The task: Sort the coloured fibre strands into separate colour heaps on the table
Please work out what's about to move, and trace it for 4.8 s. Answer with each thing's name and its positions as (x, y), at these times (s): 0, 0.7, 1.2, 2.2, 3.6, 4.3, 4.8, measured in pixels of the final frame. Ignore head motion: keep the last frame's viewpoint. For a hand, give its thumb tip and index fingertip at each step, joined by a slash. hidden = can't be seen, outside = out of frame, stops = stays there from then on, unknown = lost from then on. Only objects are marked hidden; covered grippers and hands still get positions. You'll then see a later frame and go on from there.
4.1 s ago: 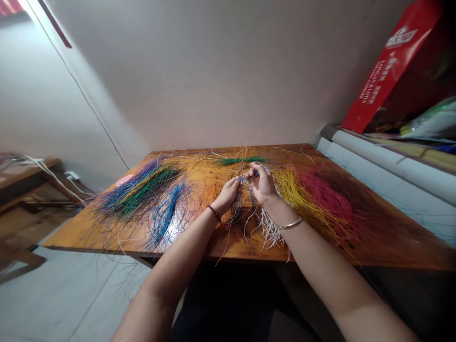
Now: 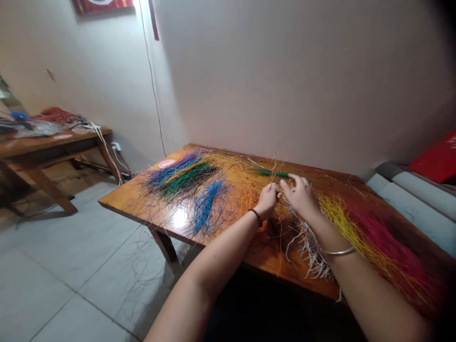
bunch of orange fibre strands: (275, 185) (293, 190) (290, 187) (288, 185) (244, 180) (250, 210) (247, 211)
left hand: (278, 182)/(282, 188) (296, 189)/(292, 198) (295, 188)/(291, 196) (293, 186)/(288, 195) (247, 178)/(246, 189) (252, 209)/(252, 216) (252, 210)/(252, 217)
right hand: (281, 179)/(286, 175) (295, 188)/(293, 192) (297, 186)/(293, 188) (300, 182)/(294, 185) (260, 186)/(258, 194) (257, 202)/(253, 206) (257, 202)/(254, 204)

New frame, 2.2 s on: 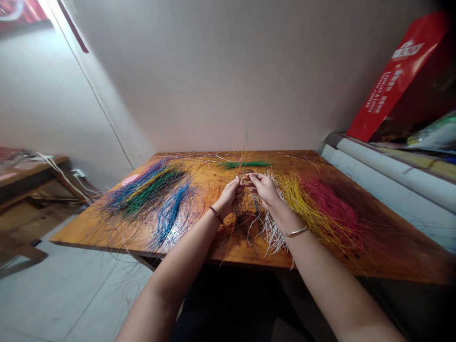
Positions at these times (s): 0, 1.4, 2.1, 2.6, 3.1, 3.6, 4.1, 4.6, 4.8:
bunch of orange fibre strands: (239, 178) (187, 185) (207, 211) stops
left hand: (241, 178)/(241, 187) (188, 182)/(192, 192) (207, 210)/(212, 215) stops
right hand: (247, 173)/(246, 176) (213, 185)/(215, 193) (210, 201)/(210, 206) (210, 201)/(211, 204) (213, 198)/(214, 199) (220, 197)/(218, 198) (216, 195)/(215, 196) (211, 199)/(210, 202) (211, 199)/(210, 202)

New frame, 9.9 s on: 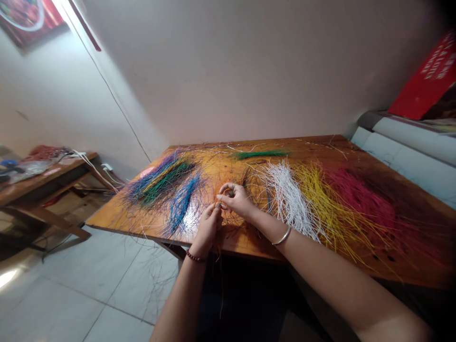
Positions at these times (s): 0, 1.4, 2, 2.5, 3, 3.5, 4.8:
left hand: (221, 205)/(224, 211) (223, 205)/(225, 212) (223, 204)/(226, 211) (218, 202)/(219, 208) (215, 203)/(217, 208) (221, 205)/(220, 204) (207, 204)/(210, 203)
right hand: (216, 196)/(219, 194) (217, 195)/(217, 200) (220, 186)/(224, 199) (226, 180)/(228, 195) (215, 195)/(219, 200) (214, 197)/(220, 208) (216, 206)/(215, 208)

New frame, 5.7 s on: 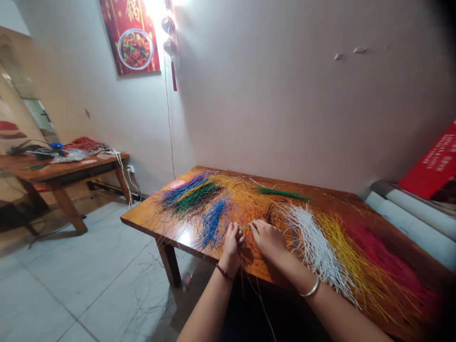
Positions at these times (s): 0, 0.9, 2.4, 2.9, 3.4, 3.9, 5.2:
bunch of orange fibre strands: (240, 232) (245, 230) (244, 225) (250, 225) (250, 226) (249, 227) (192, 232)
single pale fibre strand: hidden hidden hidden hidden (271, 185) (281, 184) (260, 186)
left hand: (240, 223)/(237, 230) (249, 224)/(245, 232) (245, 222)/(247, 232) (252, 225)/(254, 234) (252, 226)/(253, 235) (253, 227)/(254, 236) (192, 230)/(195, 242)
right hand: (251, 225)/(251, 229) (338, 211)/(336, 226) (278, 185)/(273, 183) (253, 217)/(251, 221) (279, 188)/(280, 183) (289, 176)/(288, 176) (256, 178)/(256, 180)

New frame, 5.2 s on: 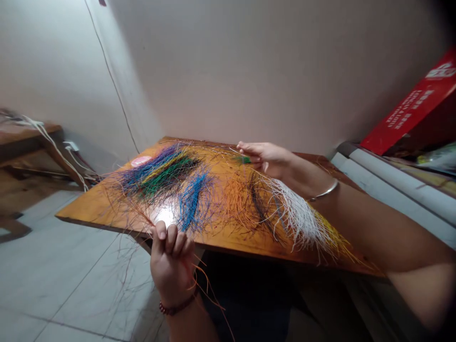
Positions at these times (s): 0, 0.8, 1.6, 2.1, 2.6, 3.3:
bunch of orange fibre strands: (157, 229) (192, 214) (260, 235) (294, 232) (322, 224) (247, 184)
single pale fibre strand: (244, 156) (220, 159) hidden hidden hidden hidden
left hand: (156, 227)/(162, 242) (193, 212)/(199, 223) (268, 236)/(264, 252) (286, 242)/(280, 265) (279, 242)/(282, 262) (185, 222)/(190, 238)
right hand: (240, 145)/(239, 148) (223, 167)/(221, 163) (249, 225)/(248, 233) (290, 202)/(307, 219) (324, 191)/(350, 207) (238, 175)/(246, 173)

